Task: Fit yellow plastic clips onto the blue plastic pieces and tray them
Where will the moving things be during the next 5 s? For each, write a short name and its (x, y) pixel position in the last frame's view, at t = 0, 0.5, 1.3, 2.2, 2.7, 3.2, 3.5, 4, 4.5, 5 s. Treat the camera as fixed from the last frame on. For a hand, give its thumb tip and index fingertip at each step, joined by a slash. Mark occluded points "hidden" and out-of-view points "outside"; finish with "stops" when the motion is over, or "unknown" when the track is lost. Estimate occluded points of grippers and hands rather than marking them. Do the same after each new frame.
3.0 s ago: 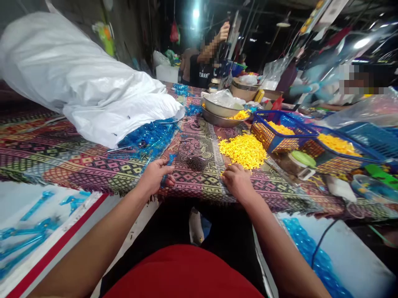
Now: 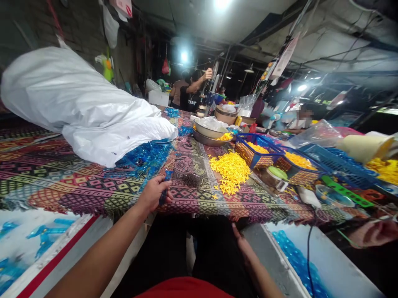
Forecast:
translucent blue plastic piece: (165, 187) (164, 186) (183, 217) (180, 219) (166, 207) (163, 189) (164, 188) (161, 197) (169, 201) (175, 200)
small yellow plastic clip: (215, 197) (215, 197) (191, 204) (180, 208) (168, 196) (166, 182) (165, 182) (163, 185) (171, 192) (177, 196)
left hand: (173, 181)/(171, 181) (173, 181)/(169, 173) (190, 211)/(189, 207) (184, 213)/(185, 216) (172, 197)/(171, 206) (167, 182)/(167, 189) (168, 183)/(167, 189) (165, 186)/(166, 193) (174, 194)/(173, 199) (176, 197)/(177, 205)
right hand: (232, 220)/(224, 222) (225, 194)/(221, 191) (196, 203)/(193, 205) (191, 213)/(180, 208) (209, 190)/(206, 193) (199, 188)/(198, 189) (186, 185)/(185, 186) (184, 181)/(185, 184) (184, 193)/(186, 189) (184, 193)/(185, 197)

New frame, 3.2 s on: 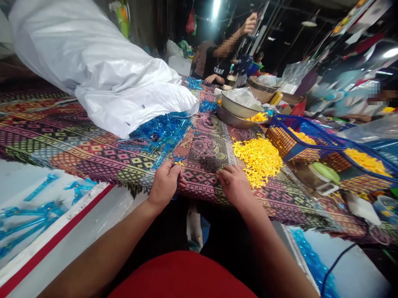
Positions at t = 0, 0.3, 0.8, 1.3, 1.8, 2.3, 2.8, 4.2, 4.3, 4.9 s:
translucent blue plastic piece: (177, 172) (177, 170) (173, 181) (182, 186) (189, 187) (191, 190) (193, 193) (191, 196) (191, 196) (195, 192)
small yellow plastic clip: (180, 164) (179, 164) (176, 167) (185, 177) (192, 182) (192, 185) (194, 191) (192, 194) (192, 194) hidden
left hand: (182, 165)/(181, 173) (182, 166)/(181, 173) (179, 170)/(179, 177) (189, 180)/(187, 185) (191, 184)/(191, 193) (190, 186)/(191, 193) (195, 195)/(194, 203) (191, 200)/(196, 202) (191, 199)/(196, 201) (198, 197)/(200, 199)
right hand: (218, 176)/(216, 177) (202, 170)/(201, 171) (201, 165)/(202, 169) (201, 182)/(203, 177) (201, 181)/(202, 186) (198, 183)/(200, 189) (203, 181)/(202, 187) (200, 194)/(192, 191) (202, 192)/(195, 188) (202, 197)/(193, 193)

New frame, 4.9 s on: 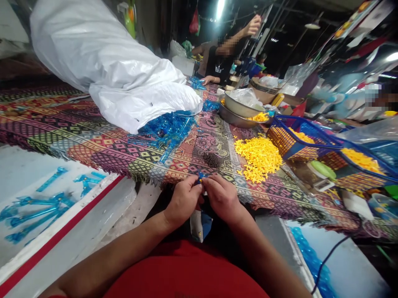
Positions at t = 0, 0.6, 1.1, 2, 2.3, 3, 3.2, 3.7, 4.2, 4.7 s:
translucent blue plastic piece: (201, 182) (192, 181) (196, 182) (196, 206) (200, 212) (147, 207) (141, 199) (123, 203) (135, 199) (149, 198)
small yellow plastic clip: hidden hidden hidden (204, 187) (209, 191) (153, 185) (147, 178) (128, 181) (140, 176) (151, 176)
translucent blue plastic piece: hidden hidden hidden (169, 149) (169, 149) (169, 149) (169, 149) (166, 158) (178, 161) (174, 161)
left hand: (203, 186)/(205, 188) (195, 192)/(199, 186) (200, 188)/(204, 185) (204, 190)/(205, 198) (210, 194)/(210, 201) (154, 186)/(157, 195) (149, 181)/(151, 188) (129, 182)/(134, 189) (140, 178)/(144, 185) (151, 181)/(155, 177)
right hand: (208, 186)/(199, 183) (194, 187)/(191, 187) (202, 183)/(196, 182) (251, 180)/(246, 179) (250, 182)/(245, 181) (249, 182)/(247, 178) (223, 173)/(219, 168) (170, 158)/(159, 156) (176, 158)/(177, 150) (184, 166)/(178, 159)

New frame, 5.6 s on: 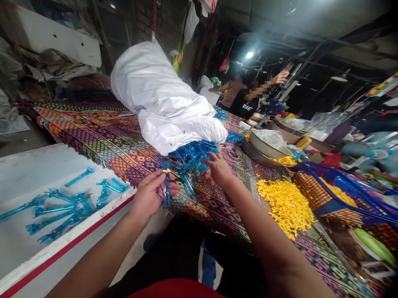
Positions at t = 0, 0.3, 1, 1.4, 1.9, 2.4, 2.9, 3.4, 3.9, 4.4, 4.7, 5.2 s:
translucent blue plastic piece: (167, 188) (165, 178) (181, 191) (206, 216) (223, 229) (228, 231) (230, 232) (230, 233) (231, 234) (231, 236) (232, 233) (228, 229)
small yellow plastic clip: (167, 171) (164, 163) (183, 176) (213, 201) (228, 218) (232, 219) (235, 220) (235, 218) (236, 219) (235, 219) (236, 220) (232, 217)
translucent blue plastic piece: hidden (207, 162) (205, 190) (220, 217) (232, 230) (234, 228) (235, 231) (235, 230) (235, 231) (233, 232) (234, 230) (231, 227)
left hand: (168, 176)/(168, 173) (165, 168)/(165, 166) (185, 182)/(182, 177) (214, 208)/(215, 200) (232, 228)/(232, 215) (237, 230)/(239, 222) (239, 232)/(243, 227) (236, 227)/(239, 220) (237, 231)/(240, 221) (236, 227)/(241, 217) (236, 230)/(239, 229) (231, 225)/(237, 215)
right hand: (210, 166)/(202, 161) (208, 168)/(204, 165) (204, 182)/(202, 184) (224, 205)/(220, 206) (233, 221)/(228, 218) (237, 222)/(233, 221) (238, 224)/(235, 225) (240, 222)/(237, 222) (239, 222)/(237, 223) (241, 221)/(237, 220) (239, 222)/(238, 222) (233, 220)/(231, 221)

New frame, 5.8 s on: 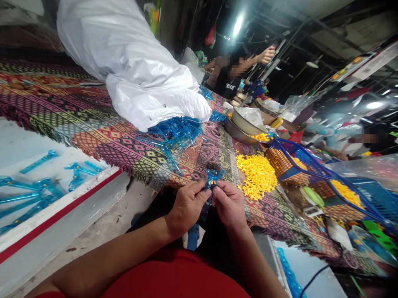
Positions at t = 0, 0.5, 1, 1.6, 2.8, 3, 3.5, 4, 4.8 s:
translucent blue plastic piece: (208, 195) (210, 194) (205, 195) (211, 194) (206, 201) (228, 217) (213, 202) (211, 206) (201, 199)
translucent blue plastic piece: (210, 192) (212, 192) (206, 195) (213, 192) (210, 200) (232, 217) (217, 202) (214, 205) (204, 200)
left hand: (210, 190)/(214, 181) (212, 192)/(217, 182) (210, 189)/(209, 173) (213, 205)/(209, 217) (218, 213)/(216, 206) (222, 222)/(227, 209) (208, 214)/(208, 213) (205, 214)/(207, 205) (211, 209)/(213, 197)

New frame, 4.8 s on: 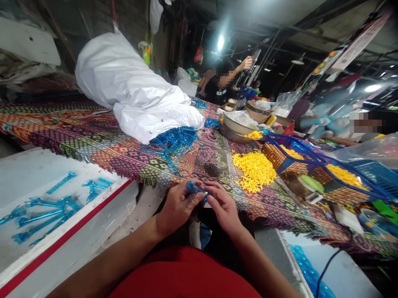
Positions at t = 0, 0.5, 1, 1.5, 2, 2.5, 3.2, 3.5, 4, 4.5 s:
translucent blue plastic piece: (195, 190) (198, 198) hidden hidden hidden hidden hidden hidden hidden hidden
translucent blue plastic piece: (198, 190) (200, 198) hidden hidden hidden hidden hidden hidden hidden hidden
translucent blue plastic piece: hidden hidden hidden hidden (162, 157) (164, 156) (201, 178) (201, 180) (209, 194) (209, 200)
small yellow plastic clip: hidden hidden hidden hidden hidden hidden (240, 181) (238, 181) (221, 185) (213, 190)
left hand: (202, 195)/(204, 186) (195, 203)/(198, 199) (73, 196)/(68, 203) (156, 155)/(162, 153) (153, 156)/(155, 157) (163, 160)/(164, 162) (212, 173)/(208, 171) (211, 175)/(207, 172) (221, 192)/(218, 187) (217, 197)/(218, 194)
right hand: (212, 196)/(208, 187) (201, 203)/(199, 193) (227, 188)/(223, 188) (245, 191)/(242, 190) (245, 192)/(243, 192) (244, 192)/(241, 192) (246, 186)/(244, 189) (239, 180)/(238, 183) (226, 187)/(221, 187) (219, 194)/(213, 195)

